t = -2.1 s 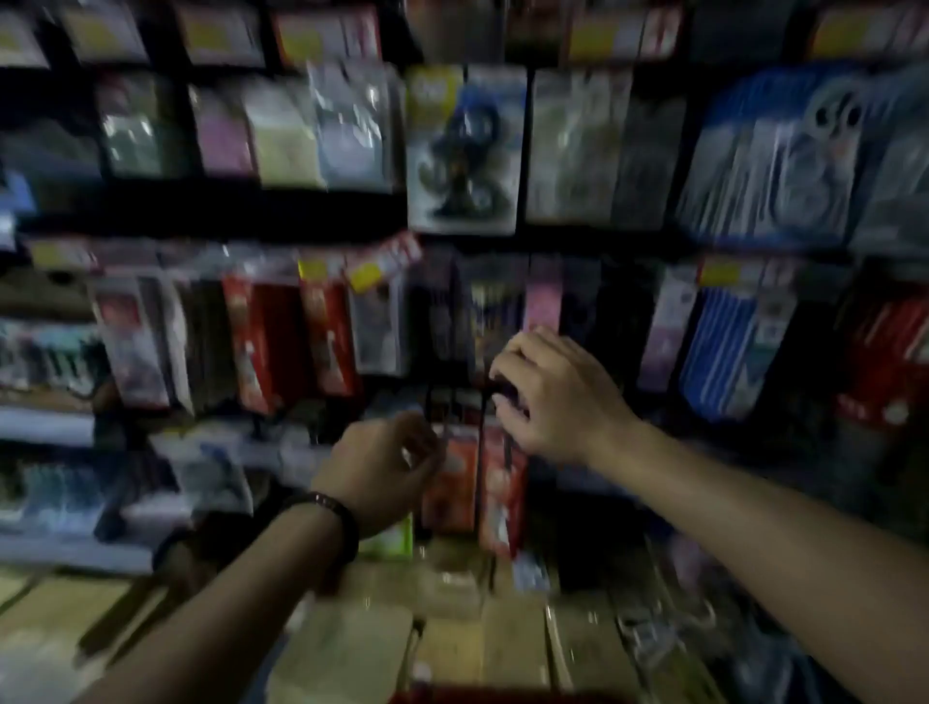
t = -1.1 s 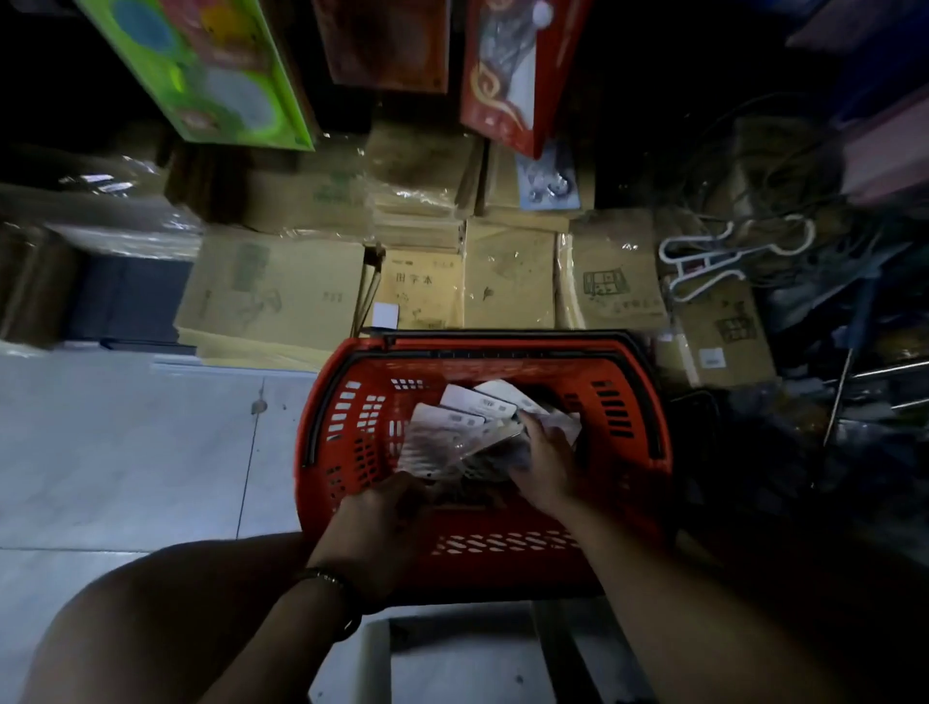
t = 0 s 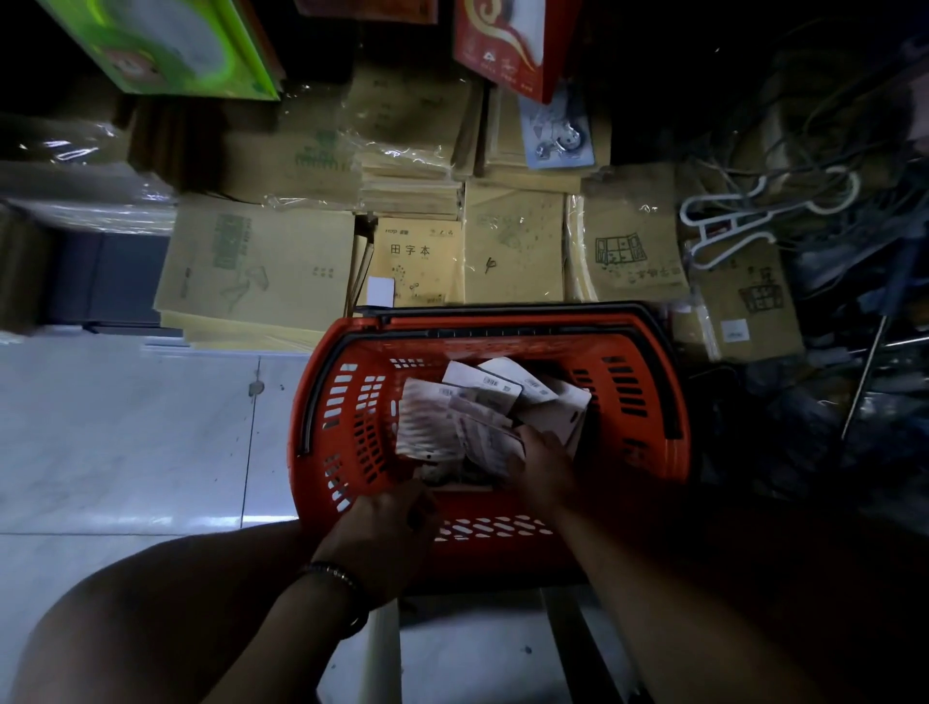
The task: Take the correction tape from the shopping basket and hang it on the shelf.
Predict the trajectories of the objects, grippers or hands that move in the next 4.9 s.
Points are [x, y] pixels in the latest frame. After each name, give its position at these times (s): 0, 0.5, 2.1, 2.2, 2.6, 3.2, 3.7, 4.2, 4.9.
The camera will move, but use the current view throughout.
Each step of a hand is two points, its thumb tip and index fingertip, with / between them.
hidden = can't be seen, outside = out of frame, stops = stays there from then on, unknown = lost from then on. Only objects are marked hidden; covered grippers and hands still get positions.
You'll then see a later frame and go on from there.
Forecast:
beige correction tape pack: [486, 440] [481, 465] hidden [451, 451] [442, 550] hidden hidden hidden hidden
left hand: [437, 509]/[437, 508] [447, 521]/[442, 499] [435, 496]/[424, 494] [429, 453]/[440, 471] [438, 476]/[484, 444] unknown
right hand: [507, 449]/[514, 439] [526, 476]/[527, 468] unknown

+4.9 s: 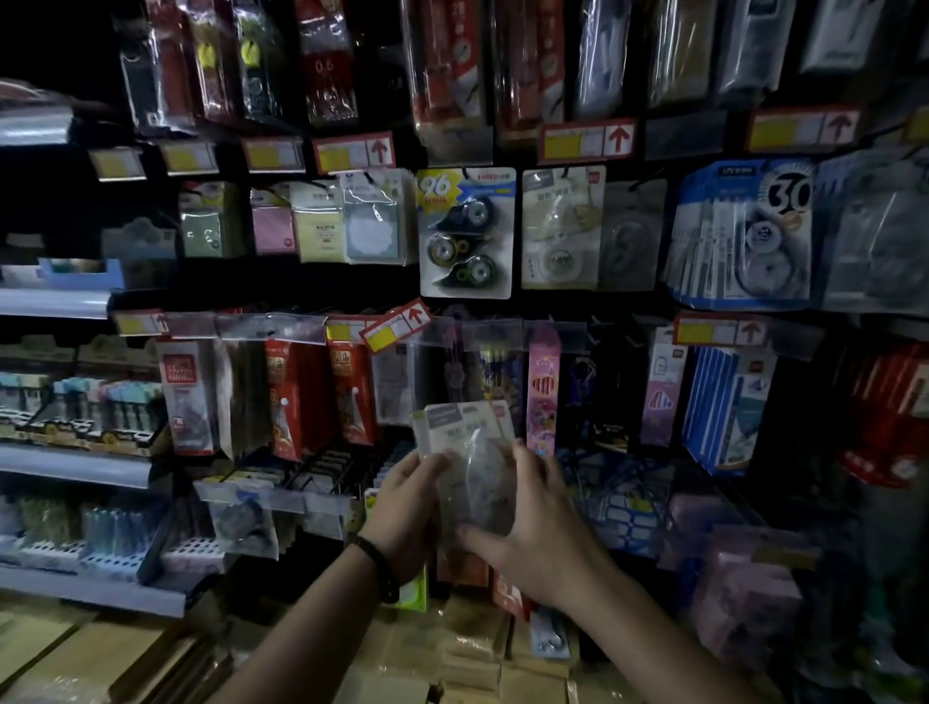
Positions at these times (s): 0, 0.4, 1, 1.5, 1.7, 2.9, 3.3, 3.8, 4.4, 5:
beige correction tape pack: [476, 467] [482, 383] [560, 224] [561, 220] [559, 220] [568, 180] [568, 180] hidden hidden hidden
beige correction tape pack: [436, 457] [438, 381] [454, 280] [461, 282] [458, 278] [508, 268] [525, 250] [567, 226] [557, 222] [563, 217]
left hand: [449, 457]/[464, 452] [468, 364]/[471, 368] [457, 265]/[454, 257] [452, 248]/[457, 248] [447, 243]/[451, 238] [474, 287]/[490, 287] [521, 321]/[526, 291] [486, 307]/[491, 306] [514, 308]/[505, 319] [486, 497]/[484, 502]
right hand: [454, 526]/[508, 436] [484, 451]/[495, 341] [552, 292]/[570, 208] [550, 275]/[566, 199] [548, 272]/[565, 199] [535, 283]/[550, 237] [507, 291]/[542, 215] [581, 297]/[569, 219] [559, 280]/[549, 206] [556, 439]/[558, 413]

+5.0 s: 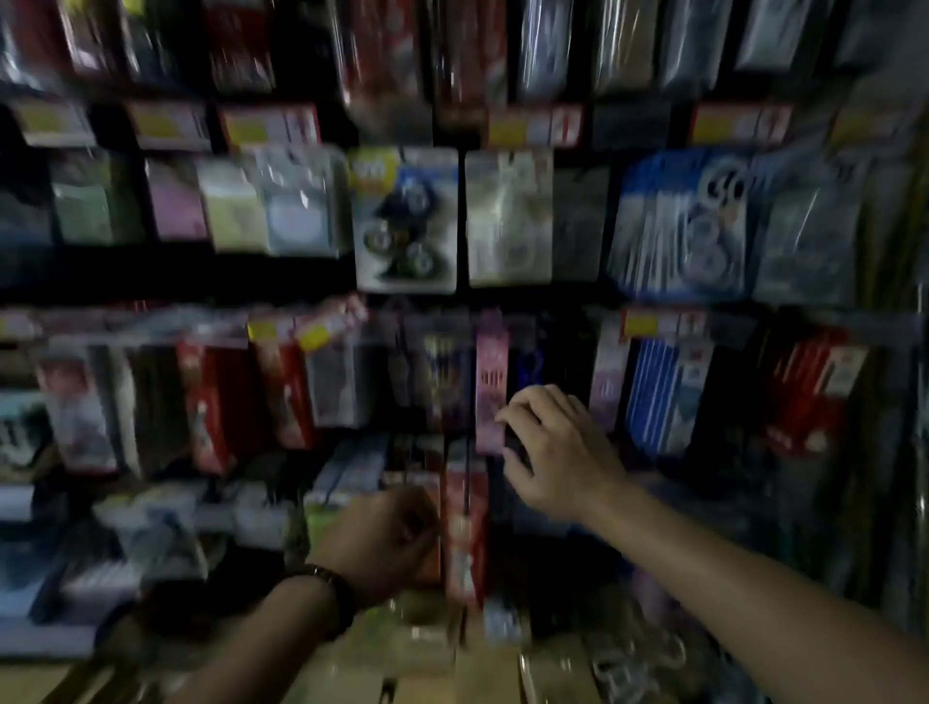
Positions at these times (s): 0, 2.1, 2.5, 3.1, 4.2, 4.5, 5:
yellow-blue 96 correction tape multipack: hidden hidden outside outside [431, 446] [409, 291] [397, 224]
beige correction tape pack: hidden hidden outside outside [345, 412] [263, 298] [240, 244]

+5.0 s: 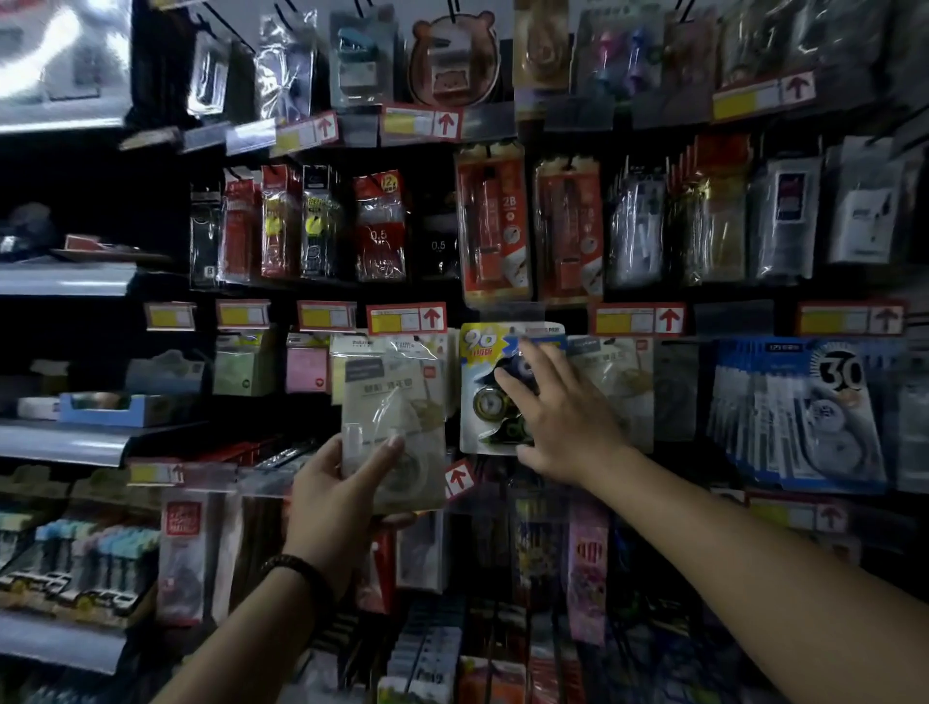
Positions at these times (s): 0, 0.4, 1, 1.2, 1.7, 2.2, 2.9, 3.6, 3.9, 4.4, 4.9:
beige correction tape pack: [393, 431] [423, 428] [554, 437] [590, 437] [618, 395] stops
left hand: [399, 443]/[395, 433] [420, 434]/[420, 424] [551, 452]/[548, 440] [585, 458]/[578, 445] [578, 475]/[557, 450] [581, 492]/[568, 475] outside outside outside outside outside
right hand: [523, 457]/[507, 373] [508, 440]/[498, 364] [561, 507]/[556, 413] [597, 506]/[589, 415] [633, 454]/[619, 385] [616, 454]/[604, 388] [635, 674]/[639, 648] outside outside outside outside

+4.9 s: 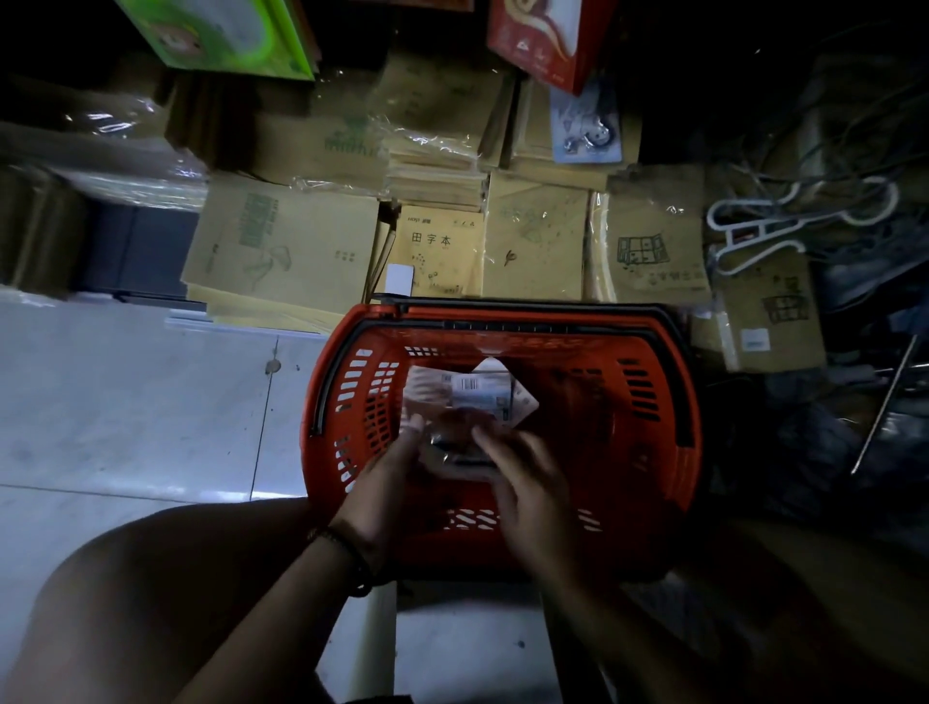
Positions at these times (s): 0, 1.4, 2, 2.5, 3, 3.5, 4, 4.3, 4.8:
blue 30 correction tape pack: hidden [490, 432] [529, 479] hidden hidden hidden hidden hidden hidden
yellow-blue 96 correction tape multipack: [462, 444] [423, 459] [376, 424] hidden hidden hidden hidden hidden hidden
left hand: [423, 415]/[447, 428] [430, 463]/[417, 437] [452, 490]/[446, 426] unknown
right hand: [495, 470]/[482, 421] [514, 449]/[515, 422] [483, 639]/[504, 565] unknown

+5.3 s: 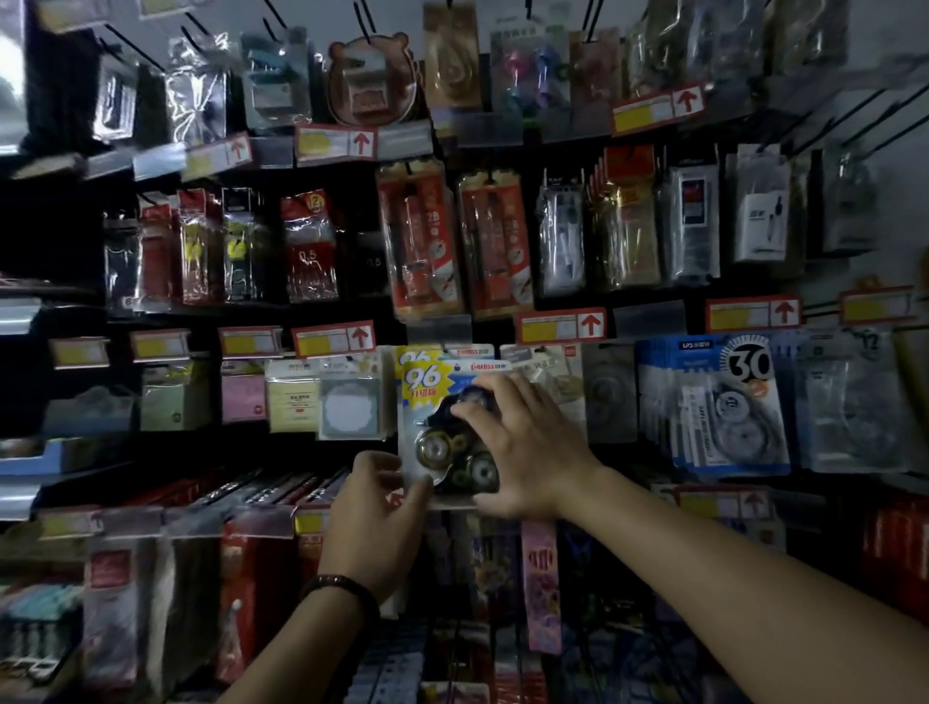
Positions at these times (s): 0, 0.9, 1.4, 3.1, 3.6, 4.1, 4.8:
yellow-blue 96 correction tape multipack: [456, 433] [439, 409] [437, 408] hidden hidden hidden hidden
left hand: [430, 469]/[403, 461] [413, 508]/[394, 503] [412, 584]/[404, 572] outside unknown
right hand: [473, 503]/[464, 409] [456, 471]/[445, 386] [456, 503]/[457, 460] outside outside outside outside

